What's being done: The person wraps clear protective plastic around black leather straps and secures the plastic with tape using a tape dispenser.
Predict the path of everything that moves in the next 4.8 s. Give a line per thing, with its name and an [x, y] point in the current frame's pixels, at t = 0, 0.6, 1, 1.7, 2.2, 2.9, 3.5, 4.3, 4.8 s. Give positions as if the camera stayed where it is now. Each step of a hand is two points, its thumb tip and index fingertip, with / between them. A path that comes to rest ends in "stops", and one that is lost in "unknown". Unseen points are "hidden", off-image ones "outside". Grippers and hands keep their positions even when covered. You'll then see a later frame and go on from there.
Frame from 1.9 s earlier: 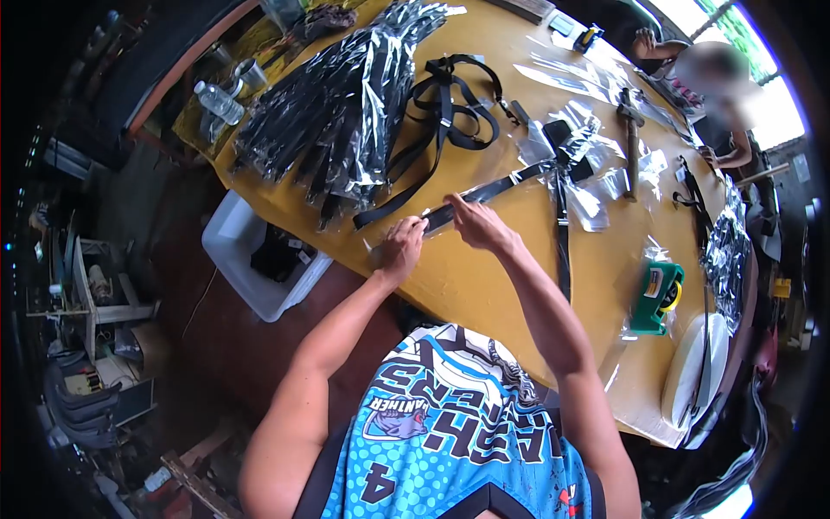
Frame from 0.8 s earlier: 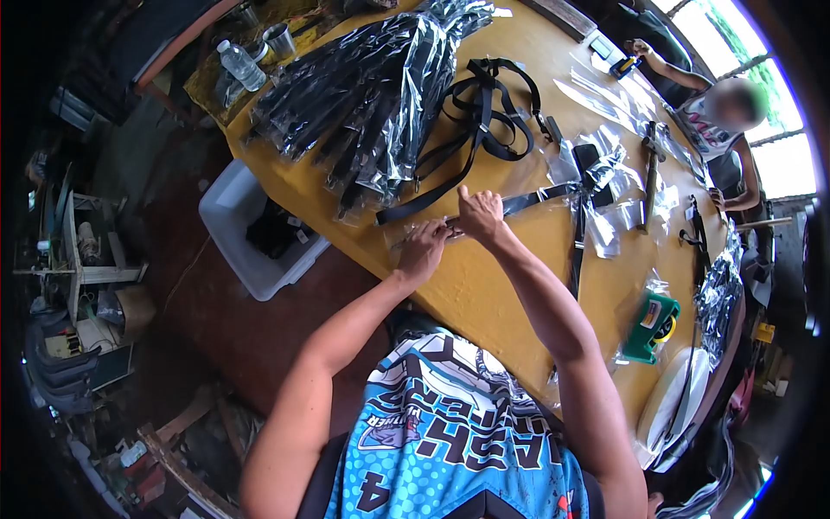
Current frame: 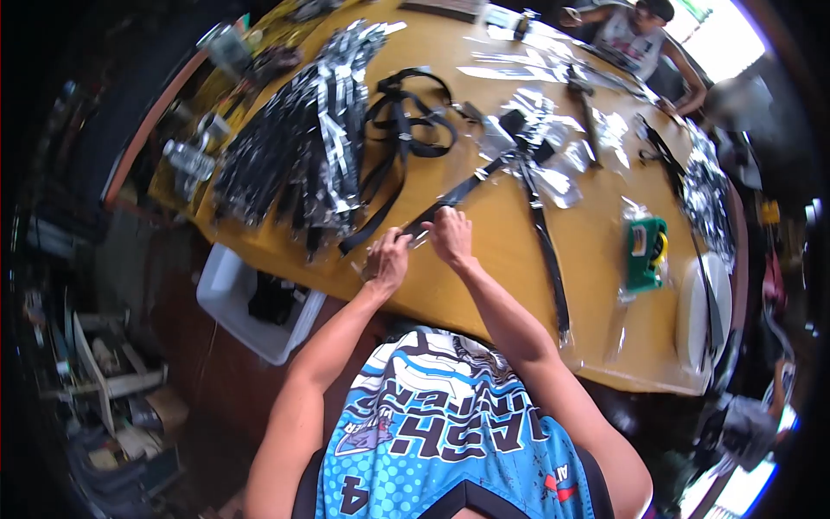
Y-shaped black leather strap in clear plastic: [516, 154] [537, 155] [537, 161] [543, 163] [542, 166] [564, 177] [560, 177] [559, 178] [552, 175]
left hand: [404, 245]/[408, 235] [511, 241]/[514, 219] [539, 195]/[531, 168] [542, 206]/[536, 165] [552, 215]/[551, 179] [556, 354]/[579, 328] unknown
right hand: [423, 226]/[439, 219] [566, 290]/[577, 288] [559, 293]/[577, 282] [541, 308]/[570, 299] [575, 353]/[595, 359] [571, 341]/[588, 333] [582, 371]/[586, 357] [577, 344]/[579, 343] [574, 347]/[583, 332]

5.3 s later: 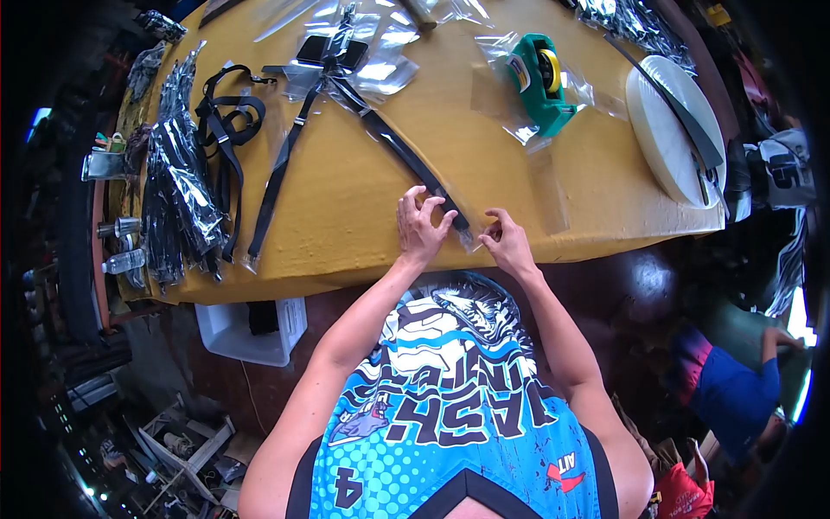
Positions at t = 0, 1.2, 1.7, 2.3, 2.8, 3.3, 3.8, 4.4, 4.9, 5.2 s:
right hand: [483, 237]/[490, 215] [489, 238]/[494, 217] [580, 114]/[584, 113] [567, 106]/[568, 114] [567, 114]/[570, 119] [568, 115]/[571, 116] [482, 176]/[481, 171] [437, 186]/[446, 164] stops

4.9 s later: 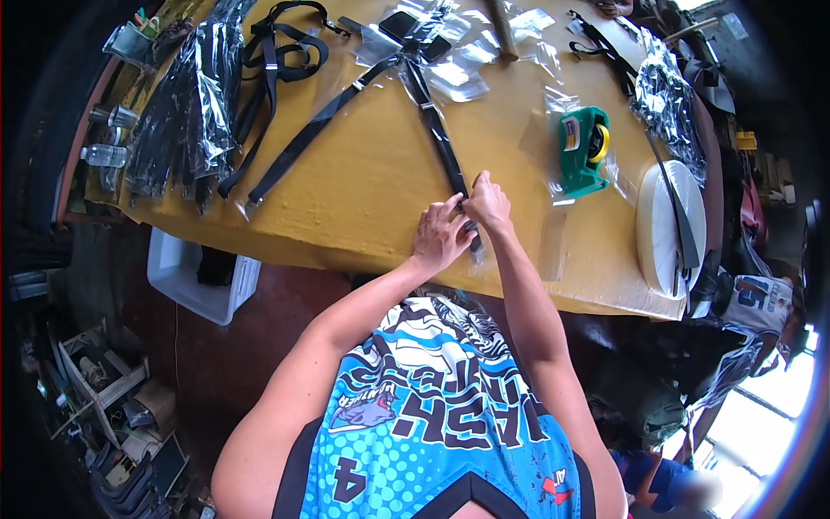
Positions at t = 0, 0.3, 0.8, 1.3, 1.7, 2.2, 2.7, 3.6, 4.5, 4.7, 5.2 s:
Y-shaped black leather strap in clear plastic: [405, 56] [403, 57] [404, 58] [408, 58] [412, 53] [409, 49] [401, 45] [402, 36] [410, 53] stops
left hand: [471, 233]/[468, 215] [471, 233]/[467, 216] [466, 213]/[463, 195] [467, 200]/[463, 171] [465, 190]/[452, 161] [300, 167]/[291, 148] [299, 154]/[294, 148] [367, 209]/[367, 194] [372, 87]/[360, 76] [410, 71]/[393, 55] [412, 56]/[414, 45]
right hand: [471, 199]/[482, 185] [471, 199]/[482, 182] [486, 204]/[504, 207] [473, 210]/[491, 211] [480, 216]/[493, 210] [462, 215]/[481, 207] [477, 159]/[475, 150] [380, 165]/[402, 159] [460, 215]/[474, 209] [465, 210]/[477, 208] [461, 148]/[475, 146]

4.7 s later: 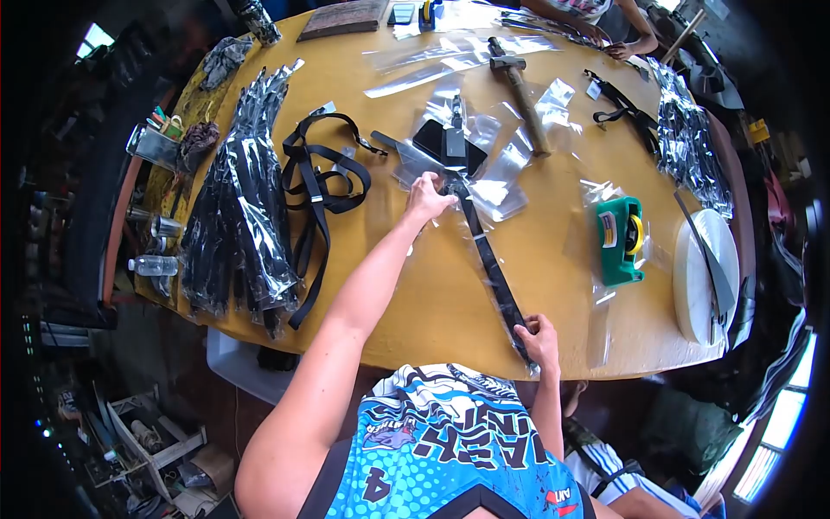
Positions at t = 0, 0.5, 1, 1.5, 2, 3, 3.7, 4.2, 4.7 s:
Y-shaped black leather strap in clear plastic: [454, 184] [458, 191] [473, 228] [485, 236] stops
left hand: [453, 196]/[433, 176] [460, 207]/[459, 189] [471, 252]/[471, 234] [476, 258]/[471, 237] [481, 267]/[475, 243] [484, 267]/[483, 238] [484, 255]/[480, 234] [488, 257]/[487, 235] [487, 256]/[486, 236]
right hand: [519, 328]/[528, 322] [513, 288]/[525, 281] [486, 232]/[485, 221] [494, 241]/[496, 235] [489, 253]/[493, 245] [497, 252]/[496, 240] [587, 247]/[584, 242] [643, 268]/[644, 265] [640, 271]/[638, 275]

